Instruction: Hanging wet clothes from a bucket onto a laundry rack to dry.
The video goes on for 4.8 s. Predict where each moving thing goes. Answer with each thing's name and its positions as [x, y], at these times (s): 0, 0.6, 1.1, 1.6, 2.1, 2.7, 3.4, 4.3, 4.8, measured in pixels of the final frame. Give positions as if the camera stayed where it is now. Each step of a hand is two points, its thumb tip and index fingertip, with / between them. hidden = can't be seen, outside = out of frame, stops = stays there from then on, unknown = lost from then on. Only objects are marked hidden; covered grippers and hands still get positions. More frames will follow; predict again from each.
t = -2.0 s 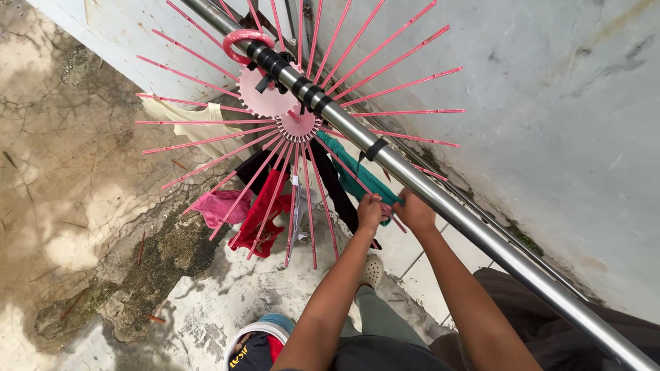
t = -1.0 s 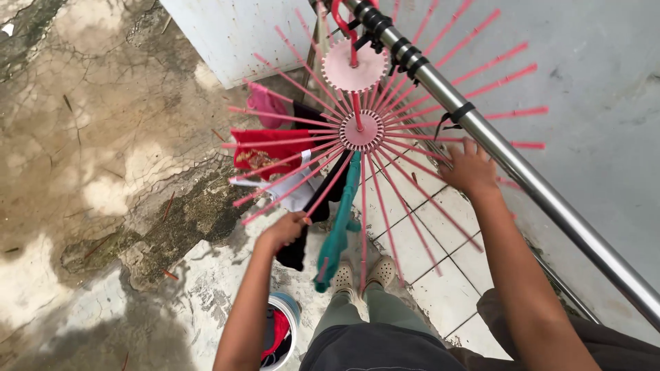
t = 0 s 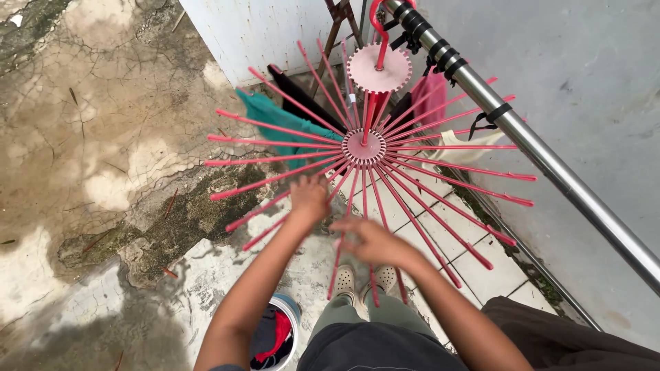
pink round spoke hanger: [364, 145] [363, 149] [359, 162] [422, 184] stops
black T-shirt with yellow print: [264, 332] [264, 332] [264, 332] [264, 332] [264, 332] [269, 332] [284, 357] outside outside
left hand: [333, 207]/[322, 182] [332, 179]/[313, 151] [330, 219]/[328, 192] outside/[252, 366] outside [267, 364]/[251, 363] outside outside outside
right hand: [340, 244]/[335, 225] [388, 235]/[393, 215] [389, 237]/[392, 214] outside outside [291, 364]/[291, 360] [292, 368]/[293, 360] outside outside

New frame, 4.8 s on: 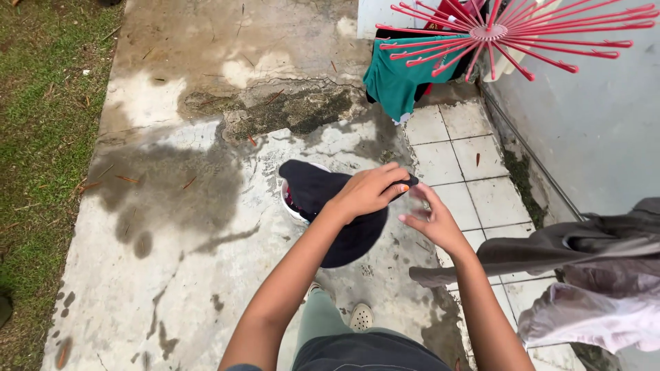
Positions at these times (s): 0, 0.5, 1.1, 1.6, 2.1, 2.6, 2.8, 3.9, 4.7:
black T-shirt with yellow print: [338, 211] [347, 242] [357, 231] [346, 210] [380, 114] [374, 242] [360, 205] [376, 192] [374, 258]
left hand: [405, 188]/[406, 179] [362, 210]/[363, 202] [361, 197]/[360, 190] [312, 167]/[308, 164] [273, 136]/[273, 124] [296, 199]/[299, 189] [282, 124]/[287, 115] [277, 117]/[279, 111] [290, 192]/[299, 189]
right hand: [401, 218]/[413, 183] [364, 248]/[362, 236] [380, 254]/[375, 223] [422, 192]/[424, 190] [520, 119]/[516, 106] [452, 181]/[446, 180] [449, 137]/[471, 128] [489, 119]/[495, 116] [450, 202]/[455, 193]

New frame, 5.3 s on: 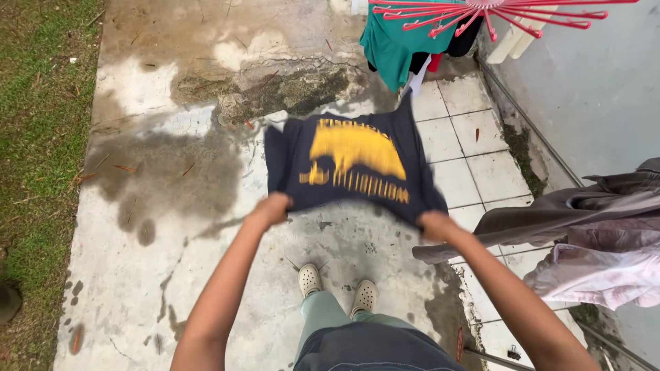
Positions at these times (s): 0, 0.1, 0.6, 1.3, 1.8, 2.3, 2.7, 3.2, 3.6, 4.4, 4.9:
black T-shirt with yellow print: [354, 163] [354, 194] [364, 174] [372, 262] [378, 105] [365, 246] [365, 149] [366, 183] [362, 230] [359, 169] [366, 209]
left hand: [286, 217]/[290, 206] [276, 245]/[291, 241] [265, 109]/[270, 105] [291, 225]/[299, 224] [268, 109]/[277, 76] [296, 192]/[298, 193] [267, 107]/[274, 94] [314, 204]/[313, 201] [304, 165]/[314, 161] [316, 203]/[325, 195] [304, 136]/[311, 126]
right hand: [424, 238]/[422, 229] [427, 273]/[420, 253] [464, 95]/[467, 96] [424, 234]/[431, 226] [488, 86]/[497, 96] [419, 199]/[422, 190] [483, 88]/[481, 74] [427, 210]/[423, 203] [436, 166]/[433, 160] [414, 204]/[418, 201] [433, 136]/[444, 130]

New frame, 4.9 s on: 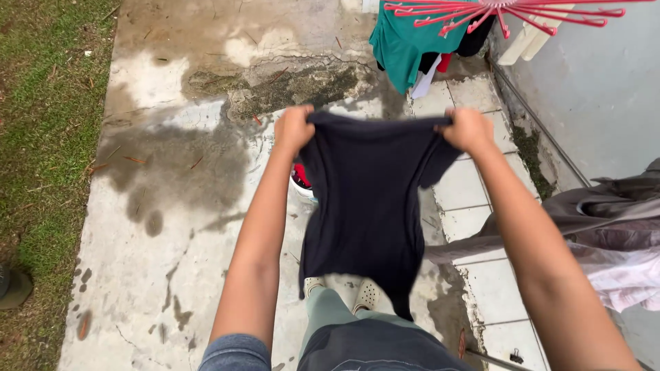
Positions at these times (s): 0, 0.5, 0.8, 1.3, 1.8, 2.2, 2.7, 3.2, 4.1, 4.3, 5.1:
black T-shirt with yellow print: [366, 201] [384, 96] [370, 201] [371, 171] [367, 165] [365, 210] [389, 124] [368, 214] [378, 212] [364, 198] [373, 206]
left hand: [307, 125]/[314, 116] [328, 114]/[335, 105] [323, 165]/[329, 157] [310, 121]/[313, 114] [332, 208]/[331, 196] [317, 141]/[311, 136] [320, 100]/[311, 97] [312, 170]/[311, 164] [308, 175]/[306, 165] [301, 139]/[309, 130] [304, 168]/[302, 159]
right hand: [435, 130]/[447, 125] [432, 115]/[429, 109] [415, 176]/[413, 161] [437, 100]/[443, 97] [414, 205]/[409, 188] [432, 143]/[435, 138] [479, 89]/[489, 99] [440, 175]/[446, 168] [446, 180]/[449, 167] [459, 132]/[457, 131] [438, 183]/[444, 171]

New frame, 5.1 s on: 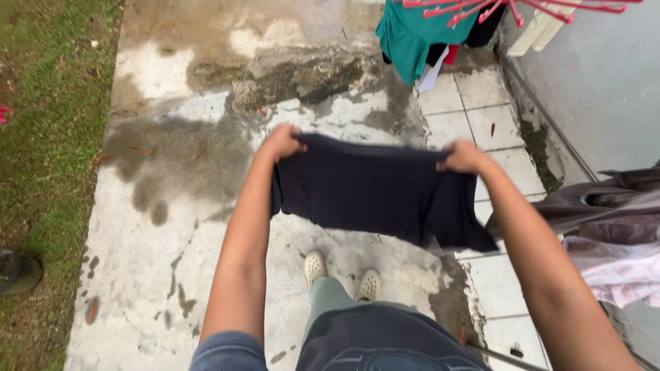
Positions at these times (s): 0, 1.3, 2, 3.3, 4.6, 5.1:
black T-shirt with yellow print: [373, 191] [369, 147] [387, 201] [522, 214] [561, 222] [477, 151]
wire clothes hanger: hidden hidden hidden hidden outside [637, 128]
left hand: [306, 152]/[304, 143] [287, 72]/[283, 73] [360, 140]/[354, 150] [517, 161]/[509, 165] [626, 168]/[606, 172] [549, 101]/[535, 103]
right hand: [438, 168]/[444, 157] [457, 68]/[471, 67] [435, 138]/[450, 130] [613, 233]/[618, 228] outside outside

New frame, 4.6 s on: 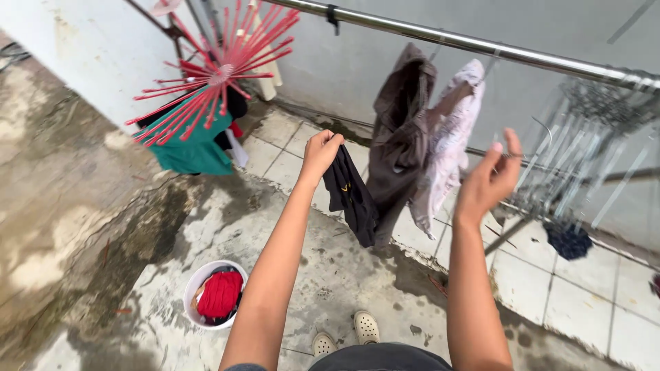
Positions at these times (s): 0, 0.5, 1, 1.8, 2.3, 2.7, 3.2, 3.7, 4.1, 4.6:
black T-shirt with yellow print: [351, 194] [262, 204] [226, 229] [222, 215] [254, 215] [287, 220] [312, 207] [365, 139] [367, 144] [351, 116]
wire clothes hanger: [507, 175] [299, 131] [216, 120] [229, 157] [229, 170] [270, 172] [331, 107] [377, 43] [377, 65] [363, 60]
left hand: [340, 137]/[337, 146] [261, 142]/[258, 148] [197, 148]/[198, 157] [138, 172]/[136, 177] [185, 167]/[180, 169] [230, 162]/[229, 158] [329, 126]/[328, 102] [371, 64]/[367, 39] [371, 88]/[370, 68] [307, 120]/[304, 114]
right hand: [497, 147]/[507, 133] [341, 134]/[332, 124] [260, 93]/[247, 80] [255, 147]/[250, 150] [233, 160]/[231, 163] [260, 150]/[263, 156] [337, 90]/[331, 92] [378, 17]/[376, 27] [378, 51]/[373, 67] [296, 88]/[287, 76]

